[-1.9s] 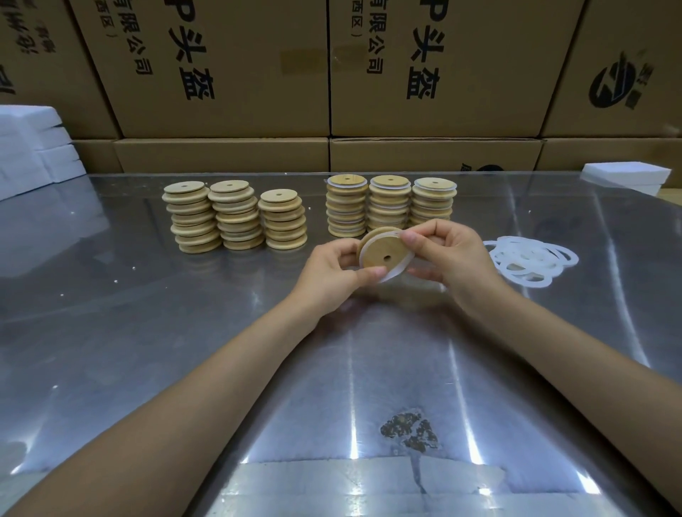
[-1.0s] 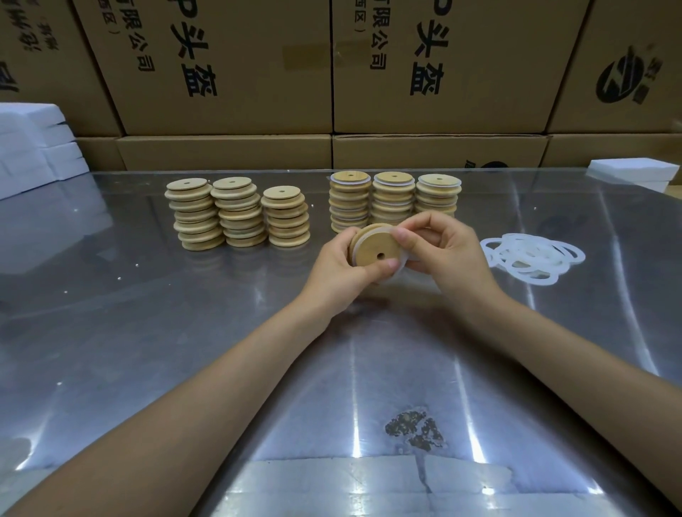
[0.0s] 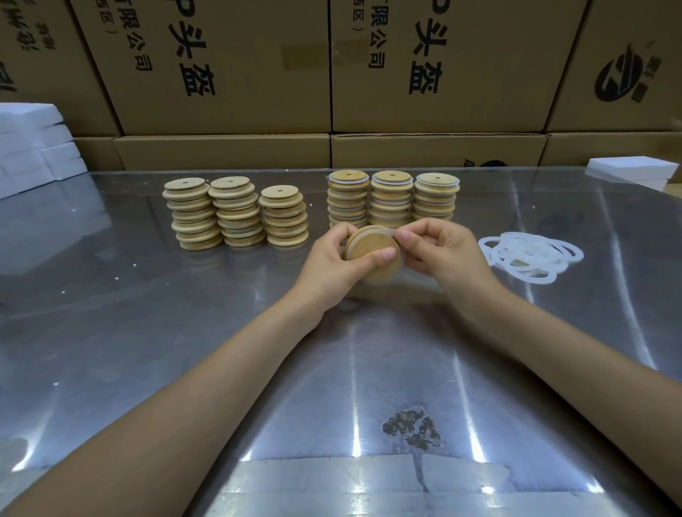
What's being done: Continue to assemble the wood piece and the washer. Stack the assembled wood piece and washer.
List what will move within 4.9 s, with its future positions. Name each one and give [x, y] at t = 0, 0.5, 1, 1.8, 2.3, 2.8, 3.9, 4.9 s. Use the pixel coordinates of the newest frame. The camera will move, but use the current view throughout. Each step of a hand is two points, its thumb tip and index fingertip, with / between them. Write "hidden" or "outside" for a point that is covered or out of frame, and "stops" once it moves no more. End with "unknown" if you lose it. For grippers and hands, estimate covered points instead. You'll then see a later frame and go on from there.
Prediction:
round wooden lid: [373, 254] [367, 247] [380, 253] [359, 253] [348, 240] stops
white ring washer: [374, 254] [368, 248] [381, 253] [358, 252] [347, 237] stops
round wooden lid: [280, 195] [280, 195] [280, 195] [280, 195] [280, 195] [280, 195] [313, 203] [398, 272]
white ring washer: hidden hidden hidden [469, 254] [469, 254] hidden [431, 242] [401, 266]
left hand: [393, 255]/[370, 249] [387, 245]/[366, 241] [402, 284]/[381, 227] [370, 262]/[357, 247] [367, 260]/[355, 233] [355, 246]/[340, 219] [309, 193]/[306, 181] [386, 252]/[358, 266]
right hand: [394, 232]/[392, 238] [386, 240]/[393, 249] [397, 238]/[399, 254] [372, 275]/[370, 245] [373, 276]/[374, 253] [421, 259]/[427, 244] [440, 226]/[437, 237] [415, 234]/[414, 260]

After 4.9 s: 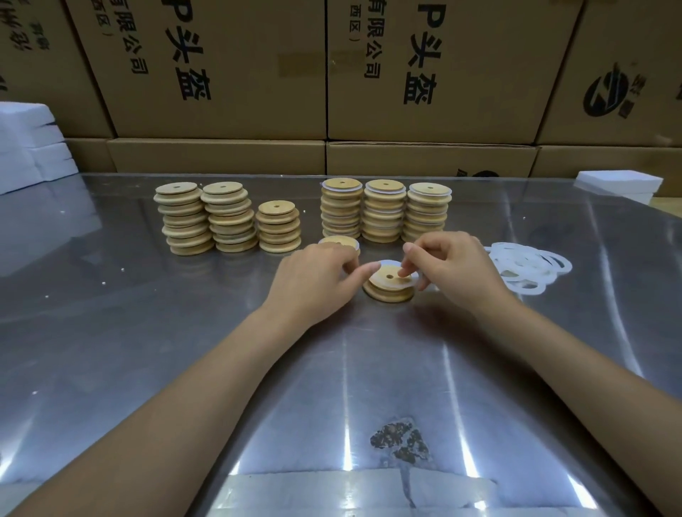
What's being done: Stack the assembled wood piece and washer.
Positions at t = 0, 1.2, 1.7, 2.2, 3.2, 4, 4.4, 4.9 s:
round wooden lid: [389, 281] [383, 267] [382, 264] [383, 265] [386, 255] [380, 260] [374, 259] [374, 253]
white ring washer: [392, 275] [386, 282] [381, 265] [384, 267] [387, 258] [380, 261] [376, 260] [376, 255]
left hand: [377, 261]/[349, 274] [375, 267]/[361, 261] [376, 257]/[370, 257] [371, 254]/[365, 254] [382, 273]/[374, 266] [406, 273]/[382, 257] [399, 271]/[385, 256] [398, 263]/[387, 242]
right hand: [407, 243]/[406, 269] [383, 263]/[386, 244] [390, 245]/[396, 247] [397, 246]/[400, 251] [396, 232]/[403, 239] [378, 241]/[388, 242] [383, 235]/[393, 242] [391, 228]/[393, 239]

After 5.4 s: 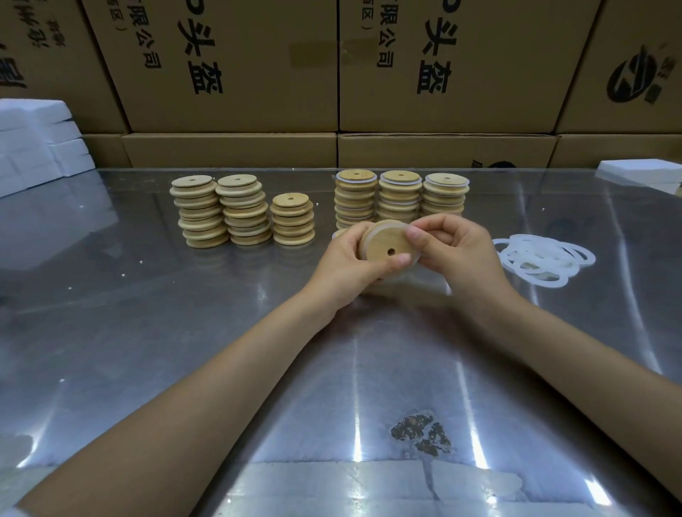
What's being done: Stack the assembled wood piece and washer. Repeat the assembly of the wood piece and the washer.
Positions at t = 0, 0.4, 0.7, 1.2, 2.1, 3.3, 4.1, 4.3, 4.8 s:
round wooden lid: [388, 247] [392, 249] [380, 240] [378, 239] [357, 238] [356, 231] stops
white ring washer: [390, 247] [393, 249] [381, 241] [378, 240] [358, 236] [355, 229] stops
round wooden lid: [291, 203] [291, 203] [291, 203] [291, 203] [291, 203] [291, 203] [299, 206] [327, 208] [412, 274]
white ring washer: hidden hidden hidden hidden hidden [441, 260] [436, 261] [427, 250] [432, 227]
left hand: [407, 259]/[396, 235] [407, 264]/[393, 243] [397, 248]/[385, 231] [396, 245]/[380, 232] [381, 251]/[351, 216] [370, 234]/[327, 206] [282, 219]/[291, 194] [313, 215]/[323, 195] [408, 279]/[415, 259]
right hand: [406, 229]/[408, 230] [408, 226]/[406, 228] [404, 228]/[404, 230] [404, 231]/[401, 235] [409, 250]/[407, 257] [434, 257]/[430, 260] [435, 243]/[435, 249] [433, 230]/[435, 233] [445, 212]/[442, 216]

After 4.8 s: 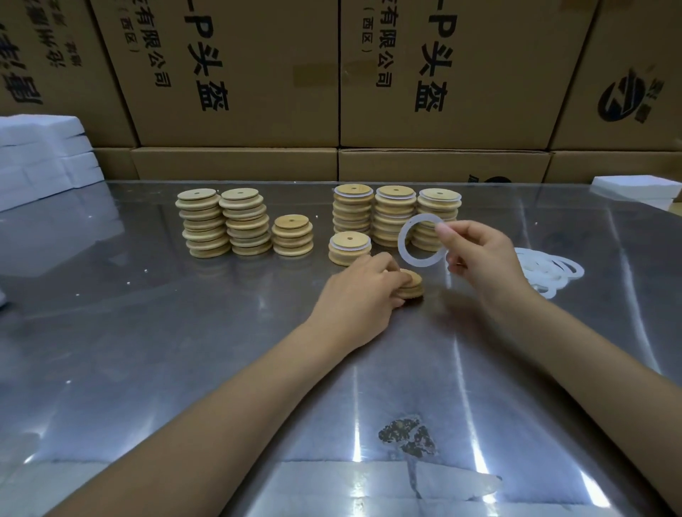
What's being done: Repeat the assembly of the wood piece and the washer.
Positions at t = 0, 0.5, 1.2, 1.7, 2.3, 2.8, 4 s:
round wooden lid: [403, 285] [400, 282] [396, 271] [391, 269] stops
white ring washer: [423, 240] [410, 276] [404, 282] [392, 273] stops
left hand: [400, 289]/[407, 271] [412, 293]/[372, 270] [396, 292]/[382, 241] [383, 260]/[380, 251] [382, 254]/[380, 256] [382, 256]/[380, 257] [376, 262]/[369, 257]
right hand: [435, 226]/[432, 230] [410, 265]/[415, 273] [400, 268]/[407, 256] [395, 254]/[400, 248] [405, 245]/[405, 251] [405, 248]/[408, 253] [403, 251]/[405, 257]

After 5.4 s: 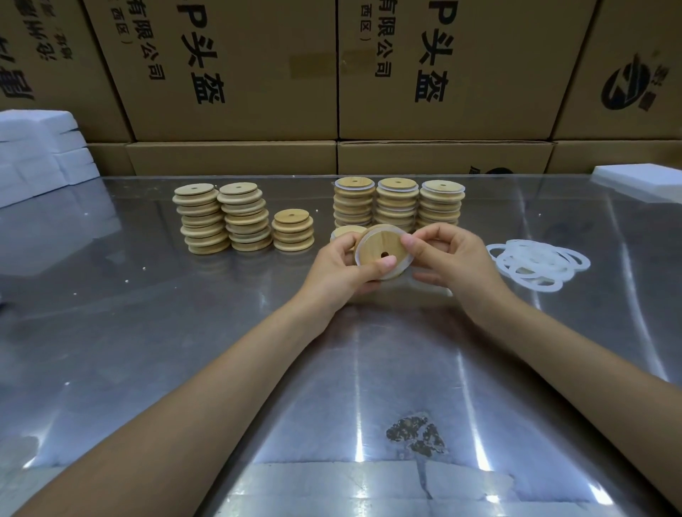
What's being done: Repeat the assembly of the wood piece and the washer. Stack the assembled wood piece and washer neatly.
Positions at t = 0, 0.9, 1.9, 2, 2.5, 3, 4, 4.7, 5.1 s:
round wooden lid: [384, 253] [387, 240] [378, 239] [378, 253] [380, 262] [373, 250] [398, 265] [351, 238] [348, 226]
white ring washer: [385, 252] [387, 241] [382, 241] [382, 253] [382, 262] [376, 251] [398, 264] [352, 236] [349, 224]
left hand: [393, 262]/[385, 240] [380, 234]/[375, 223] [383, 253]/[364, 240] [392, 269]/[371, 249] [403, 281]/[374, 259] [391, 265]/[373, 243] [412, 280]/[395, 233] [372, 250]/[347, 225] [369, 232]/[348, 221]
right hand: [402, 237]/[408, 242] [408, 227]/[410, 227] [399, 236]/[411, 239] [396, 240]/[406, 241] [398, 239]/[402, 245] [397, 237]/[398, 245] [400, 235]/[407, 254] stops

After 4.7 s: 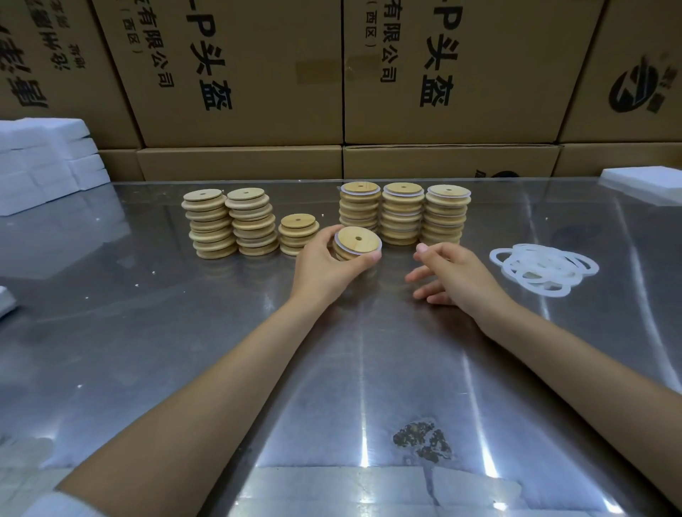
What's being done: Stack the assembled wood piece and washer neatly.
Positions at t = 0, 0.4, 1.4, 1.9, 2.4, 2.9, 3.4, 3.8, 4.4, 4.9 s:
round wooden lid: [298, 224] [298, 224] [306, 226] [366, 223] [418, 287] [415, 285] [415, 289] [419, 281] [403, 270] [403, 268]
white ring washer: hidden hidden hidden hidden [455, 263] [410, 282] [414, 279] [418, 274] [398, 277] [398, 269]
left hand: [378, 254]/[354, 230] [375, 237]/[354, 226] [300, 242]/[298, 221] [356, 230]/[357, 214] [425, 299]/[420, 277] [427, 310]/[396, 246] [418, 299]/[395, 241] [416, 300]/[404, 233] [395, 266]/[389, 253] [393, 254]/[387, 256]
right hand: [417, 242]/[414, 256] [414, 244]/[412, 258] [502, 269]/[500, 267] [493, 266]/[496, 262] [466, 255]/[445, 235] [428, 265]/[428, 242] [401, 278]/[405, 259] [399, 275]/[403, 239] [403, 256]/[406, 240] [405, 249]/[411, 250]

